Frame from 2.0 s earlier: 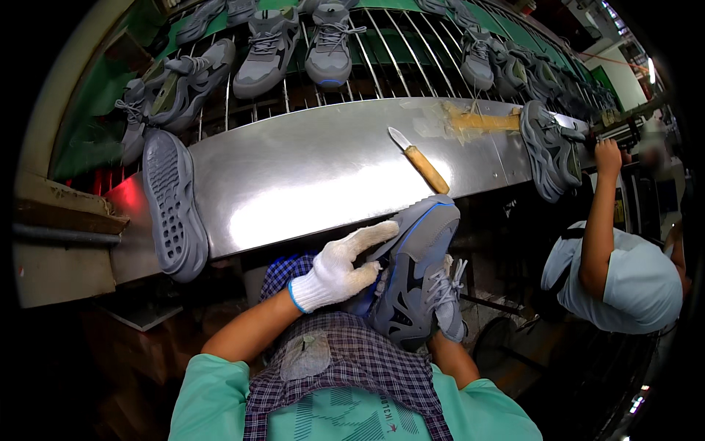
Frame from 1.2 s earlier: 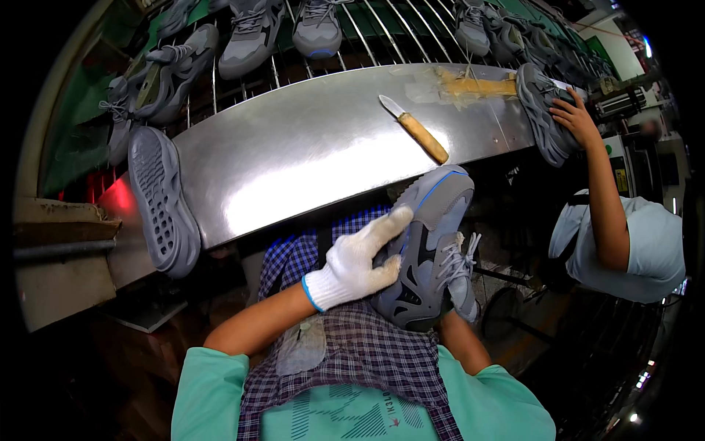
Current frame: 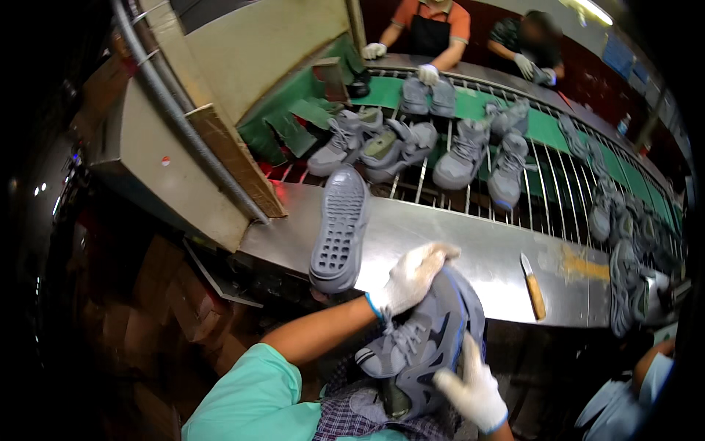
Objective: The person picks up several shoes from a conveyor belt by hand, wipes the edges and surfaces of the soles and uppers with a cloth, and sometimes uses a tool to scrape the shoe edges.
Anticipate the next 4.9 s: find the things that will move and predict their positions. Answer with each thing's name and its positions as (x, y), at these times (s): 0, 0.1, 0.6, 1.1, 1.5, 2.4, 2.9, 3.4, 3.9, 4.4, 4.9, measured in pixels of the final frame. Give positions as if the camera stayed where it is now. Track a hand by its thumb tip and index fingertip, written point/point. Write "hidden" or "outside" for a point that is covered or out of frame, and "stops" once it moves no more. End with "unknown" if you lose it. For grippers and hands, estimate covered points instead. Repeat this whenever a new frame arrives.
grey sneaker with blue line: (430, 344) (424, 347) (428, 339) (424, 347) (425, 355) (425, 349) (431, 347) (428, 348) (417, 353) (446, 342) (454, 346)
left hand: (441, 261)/(451, 251) (425, 262)/(439, 256) (431, 255)/(444, 251) (441, 262)/(445, 272) (467, 289)/(457, 286) (456, 258)/(449, 267) (426, 243)/(437, 226) (439, 249)/(454, 233) (451, 263)/(457, 238) (394, 290)/(412, 298) (423, 359)/(449, 313)
right hand: (445, 376)/(464, 339) (452, 394)/(466, 355) (463, 310)/(465, 282) (454, 295)/(464, 260) (462, 345)/(480, 303) (452, 372)/(453, 333) (450, 264)/(444, 236) (435, 334)/(464, 263) (433, 348)/(453, 279) (457, 377)/(510, 298) (482, 321)/(477, 284)

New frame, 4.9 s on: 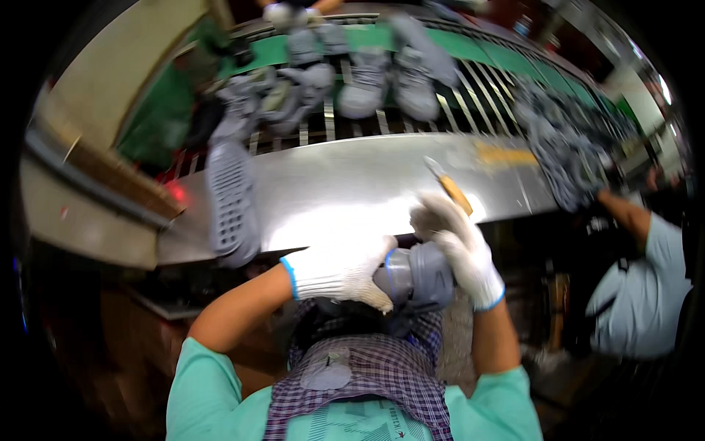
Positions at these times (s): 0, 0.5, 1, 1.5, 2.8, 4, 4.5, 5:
grey sneaker with blue line: (410, 281) (360, 293) (389, 285) (389, 277) (363, 135) (351, 191) (355, 184) (332, 182)
wooden-handled knife: (448, 185) (448, 185) (448, 185) (448, 185) hidden (373, 172) (390, 148) (362, 194)
left hand: (382, 306)/(389, 247) (330, 296)/(329, 246) (388, 356)/(382, 304) (395, 340)/(381, 282) (340, 146)/(305, 76) (347, 240)/(301, 170) (339, 228)/(309, 167) (316, 224)/(278, 168)
right hand: (430, 244)/(410, 206) (435, 298)/(424, 296) (399, 362)/(408, 299) (403, 344)/(410, 278) (420, 107)/(396, 87) (391, 183)/(402, 169) (394, 171)/(411, 165) (386, 202)/(399, 194)

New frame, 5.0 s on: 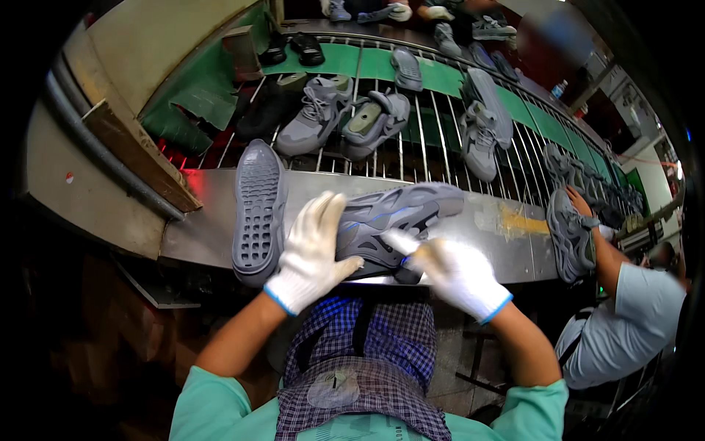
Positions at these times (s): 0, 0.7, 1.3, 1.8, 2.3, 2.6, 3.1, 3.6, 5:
grey sneaker with blue line: (386, 226) (398, 167) (377, 150) (490, 264) (425, 278) (405, 258) (409, 257) (506, 207) hidden
grey sneaker with blue line: (479, 143) (479, 143) (479, 143) (479, 143) (479, 143) (479, 143) (479, 143) (479, 143) (390, 279)
wooden-handled knife: (416, 249) (496, 250) stops
left hand: (357, 260)/(336, 197) (403, 184)/(355, 127) (369, 122)/(339, 100) (474, 326)/(503, 276) (427, 342)/(447, 335) (419, 327)/(438, 319) (407, 324)/(430, 314) (364, 268)/(363, 236) (309, 226)/(305, 202)
right hand: (429, 257)/(440, 251) (421, 137)/(433, 108) (411, 219)/(422, 194) (531, 291)/(547, 257) (468, 309)/(471, 287) (448, 294)/(454, 269) (433, 290)/(434, 262) (538, 231)/(516, 221) (374, 268)/(376, 257)

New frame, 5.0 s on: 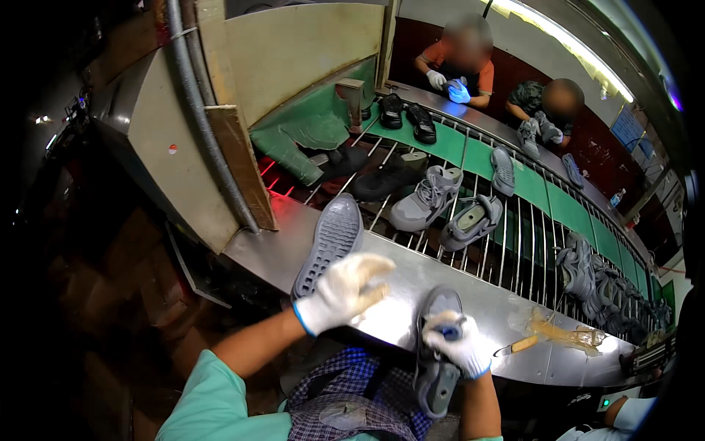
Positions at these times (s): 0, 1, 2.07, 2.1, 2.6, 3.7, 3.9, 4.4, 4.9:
grey sneaker with blue line: (438, 351) (478, 386) (392, 408) (391, 408) (408, 409) (405, 422) (405, 415) (365, 392) (326, 373)
grey rubber sole: (329, 245) (386, 365) (364, 387) (362, 388) (402, 371) (405, 394) (399, 388) (335, 367) (373, 379)
left hand: (385, 285)/(388, 263) (412, 328)/(419, 296) (394, 366)/(413, 359) (394, 368)/(412, 360) (383, 390)/(410, 354) (383, 408)/(413, 391) (363, 403)/(386, 396) (407, 351)/(429, 340) (348, 344)/(373, 299)
right hand: (426, 338)/(430, 329) (450, 375)/(435, 374) (417, 401)/(390, 390) (417, 401)/(390, 391) (438, 408)/(410, 388) (438, 425)/(418, 399) (438, 420)/(419, 394) (409, 383)/(383, 362) (344, 433)/(367, 397)

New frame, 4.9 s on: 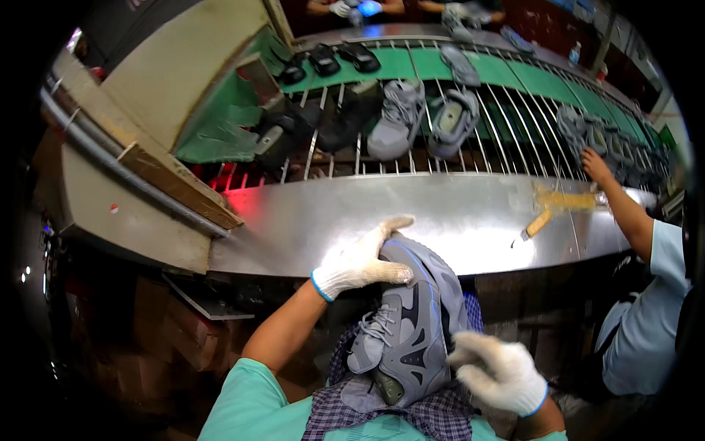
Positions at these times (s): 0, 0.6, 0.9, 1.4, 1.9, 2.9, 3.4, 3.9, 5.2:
grey sneaker with blue line: (405, 322) (404, 318) (403, 314) (408, 323) (408, 322) (389, 326) (417, 336) (438, 322) (429, 306)
grey rubber sole: (452, 303) (457, 325) (455, 309) (456, 338) (445, 308) (444, 346) (476, 310) (465, 323) (436, 344)
left hand: (412, 278)/(409, 220) (421, 281)/(410, 213) (413, 269)/(413, 234) (434, 242)/(420, 242) (416, 223)/(416, 223) (392, 223)/(401, 207) (366, 275)/(401, 276) (416, 344)/(430, 290) (414, 363)/(405, 326)
right hand: (456, 376)/(460, 324) (425, 248)/(420, 231) (443, 297)/(449, 248) (443, 287)/(451, 241) (449, 325)/(441, 293) (428, 321)/(434, 269) (457, 375)/(496, 286) (457, 307)/(455, 256) (423, 368)/(454, 318)

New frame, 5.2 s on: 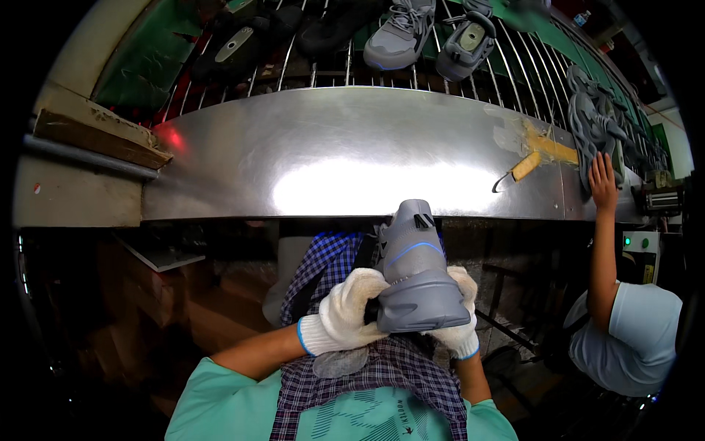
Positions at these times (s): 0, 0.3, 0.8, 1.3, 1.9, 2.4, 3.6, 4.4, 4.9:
grey sneaker with blue line: (414, 259) (413, 263) (406, 245) (433, 71) (365, 57) (336, 54) (429, 132) (333, 155) (326, 148)
grey rubber sole: (422, 306) (421, 299) (430, 271) (498, 49) (406, 36) (383, 38) (472, 81) (387, 140) (374, 132)
left hand: (396, 325)/(388, 286) (393, 322)/(383, 284) (358, 276)/(367, 200) (418, 130)/(381, 7) (381, 47)/outside (337, 34)/outside (446, 221)/(471, 172) (385, 246)/(409, 235) (369, 228)/(390, 211)
right hand: (406, 330)/(444, 278) (408, 327)/(444, 263) (413, 312)/(405, 259) (512, 29)/outside outside (384, 74)/(409, 30) (507, 133)/(529, 91) (420, 178)/(429, 146) (388, 166)/(402, 143)

